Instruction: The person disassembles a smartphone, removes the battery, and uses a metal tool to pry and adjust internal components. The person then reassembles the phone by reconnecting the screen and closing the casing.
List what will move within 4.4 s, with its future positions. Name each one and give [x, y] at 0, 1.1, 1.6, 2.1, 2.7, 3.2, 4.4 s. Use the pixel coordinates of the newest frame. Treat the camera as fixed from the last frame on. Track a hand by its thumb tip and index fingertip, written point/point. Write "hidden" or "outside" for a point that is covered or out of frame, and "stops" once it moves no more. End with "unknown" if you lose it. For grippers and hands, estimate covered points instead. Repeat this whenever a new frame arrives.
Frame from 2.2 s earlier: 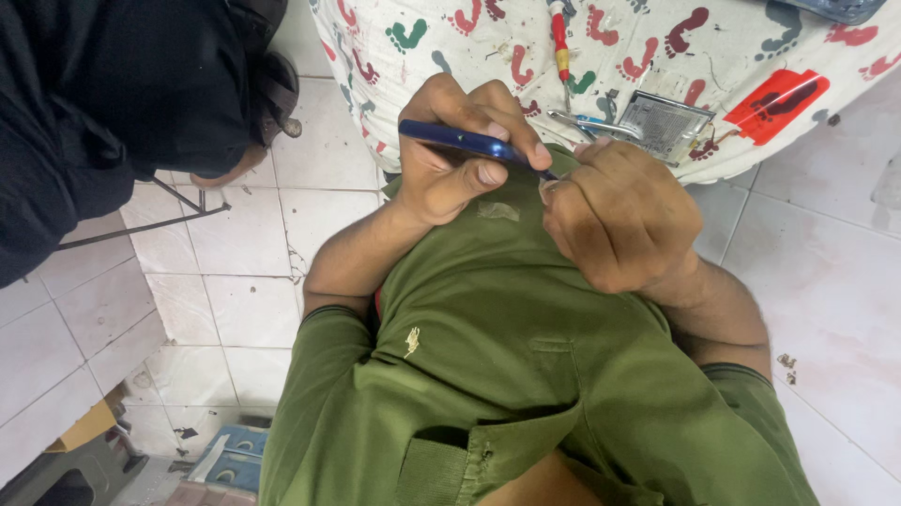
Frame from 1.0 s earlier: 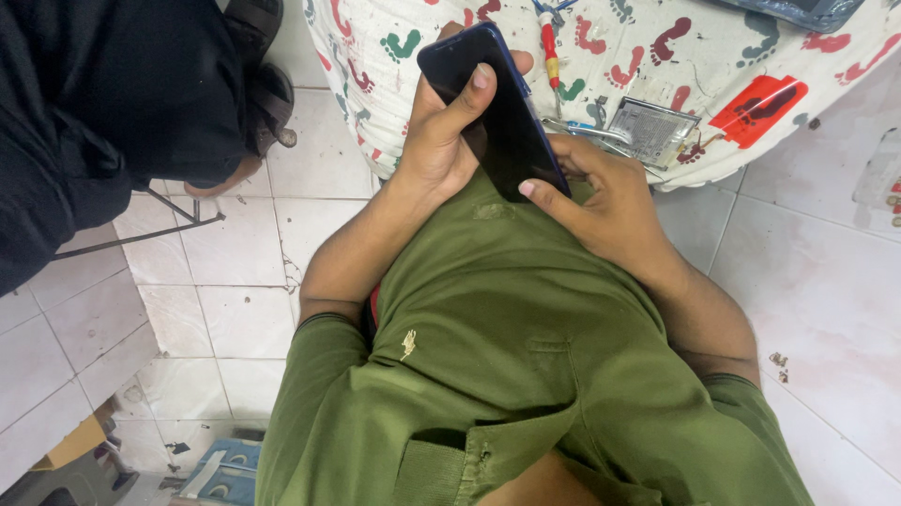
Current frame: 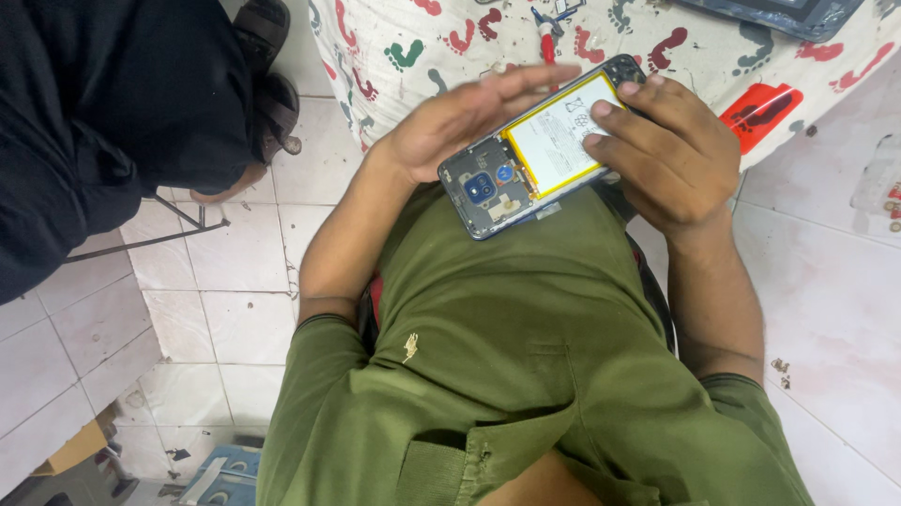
blue smartphone with exposed battery: [543, 148] [511, 78] [474, 60] [458, 65] [482, 54] [526, 78] [561, 133]
left hand: [493, 87]/[578, 67] [515, 95]/[507, 52] [481, 71]/[471, 25] [464, 67]/[452, 19] [455, 86]/[441, 18] [376, 74]/[471, 63] [589, 213]/[609, 78]
right hand: [598, 128]/[591, 131] [546, 150]/[550, 142] [590, 45]/[601, 46] [579, 39]/[587, 41] [538, 142]/[567, 69] [617, 129]/[670, 69] [663, 117]/[738, 41]

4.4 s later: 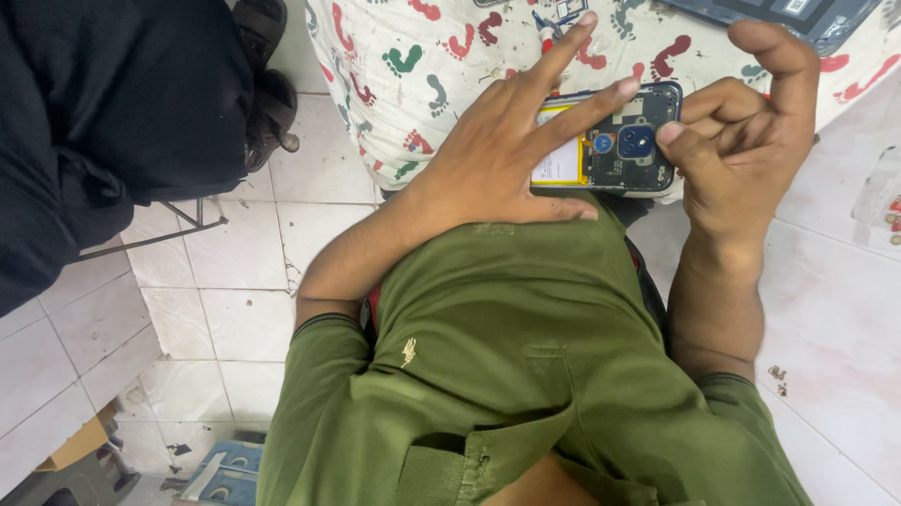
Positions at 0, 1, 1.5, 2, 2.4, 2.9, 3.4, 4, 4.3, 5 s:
blue smartphone with exposed battery: [563, 141] [546, 162] [553, 165] [555, 162] [555, 157] [523, 167] [496, 162] [495, 148] [512, 163] [505, 180]
left hand: [591, 222]/[612, 88] [549, 168]/[564, 171] [558, 184]/[555, 183] [556, 189]/[552, 188] [556, 177]/[550, 178] [512, 196]/[551, 156] [480, 227]/[508, 129] [448, 196]/[517, 129] [457, 192]/[550, 118] [448, 184]/[546, 153]
right hand: [667, 124]/[744, 47] [596, 168]/[608, 156] [610, 181]/[610, 159] [592, 192]/[609, 161] [604, 184]/[612, 154] [623, 97]/[639, 89] [630, 55]/[633, 58] [657, 57]/[646, 44] [589, 172]/[593, 155] [551, 188]/[558, 149]

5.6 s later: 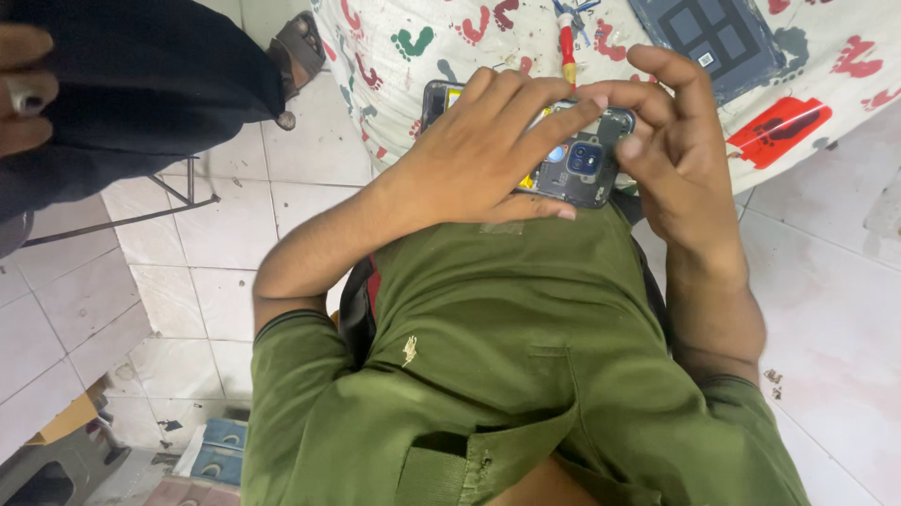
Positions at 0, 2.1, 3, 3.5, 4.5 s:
blue smartphone with exposed battery: [528, 145] [452, 83] [469, 111] [492, 129] [489, 128]
left hand: [562, 220]/[583, 105] [437, 50]/outside [478, 89]/outside [487, 105]/[487, 26] [494, 107]/[495, 24]
right hand: [622, 148]/[642, 64] outside [475, 70]/[504, 52] [522, 86]/[580, 10] [539, 82]/[496, 18]

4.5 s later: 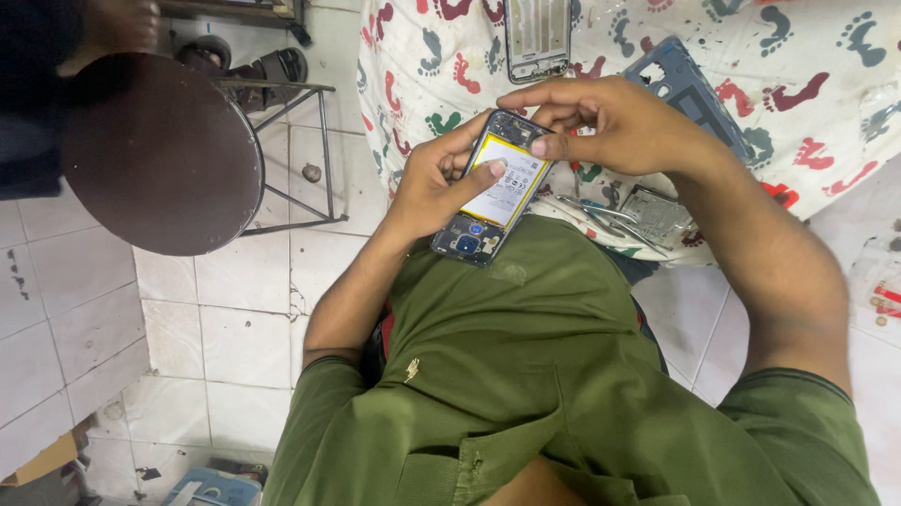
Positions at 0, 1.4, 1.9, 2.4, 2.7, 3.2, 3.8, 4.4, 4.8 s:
blue smartphone with exposed battery: [496, 186] [536, 199] [538, 200] [526, 194] [519, 193] [519, 188] [509, 181] [500, 187] [498, 199]
left hand: [500, 169]/[502, 109] [525, 218]/[536, 170] [530, 215]/[539, 168] [528, 207]/[531, 157] [525, 200]/[528, 150] [522, 199]/[523, 144] [512, 194]/[507, 146] [499, 163]/[488, 110] [491, 177]/[485, 121]
right hand: [537, 152]/[503, 104] [553, 192]/[557, 169] [552, 187]/[559, 163] [553, 180]/[556, 154] [545, 174]/[549, 147] [557, 163]/[545, 133] [550, 152]/[561, 146] [547, 149]/[567, 145] [601, 131]/[602, 139]

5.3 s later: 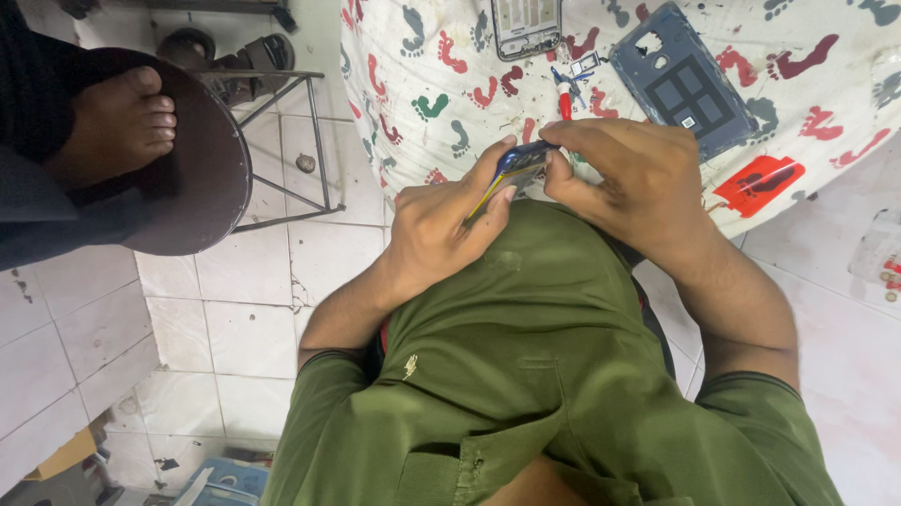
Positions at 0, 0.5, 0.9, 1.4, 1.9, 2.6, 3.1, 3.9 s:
left hand: [507, 190]/[503, 136] [510, 190]/[511, 145] [511, 191]/[512, 136] [511, 187]/[517, 133] [515, 181]/[516, 124] [517, 181]/[516, 155] [520, 195]/[525, 140] [521, 199]/[530, 146]
right hand: [546, 159]/[553, 137] [557, 142]/[563, 139] [532, 164]/[538, 138] [535, 159]/[544, 136] [543, 150]/[541, 126] [532, 163]/[536, 131] [540, 167]/[557, 153] [555, 171]/[557, 154]

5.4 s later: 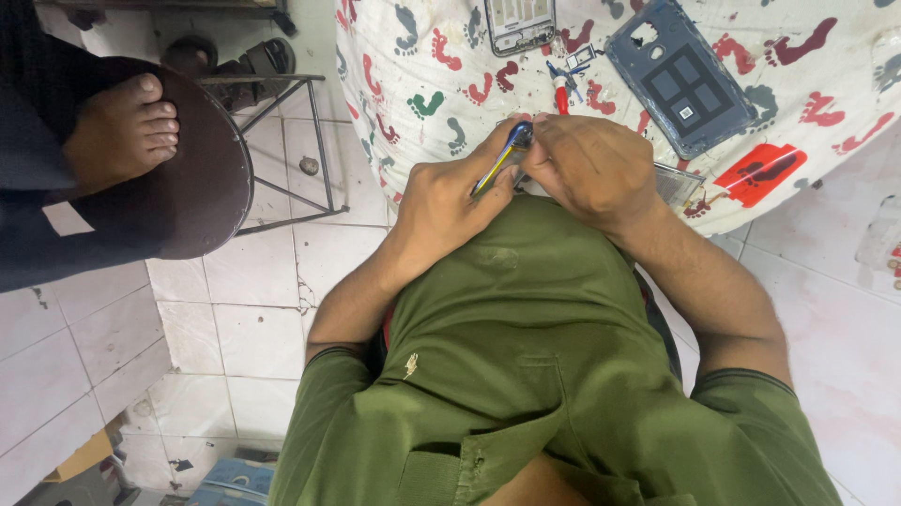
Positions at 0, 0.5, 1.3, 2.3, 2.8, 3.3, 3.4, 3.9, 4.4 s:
left hand: [512, 171]/[521, 120] [515, 177]/[523, 117] [516, 179]/[522, 120] [518, 180]/[522, 124] [520, 179]/[527, 124] [505, 161]/[502, 106] [500, 138]/[497, 78] [485, 110]/[507, 79] [416, 147]/[541, 90]
right hand: [533, 137]/[541, 126] [541, 140]/[549, 133] [542, 140]/[554, 143] [544, 149]/[553, 139] [555, 139]/[566, 130] [545, 135]/[569, 95] [542, 145]/[557, 78] [532, 171]/[527, 168] [550, 179]/[553, 154]

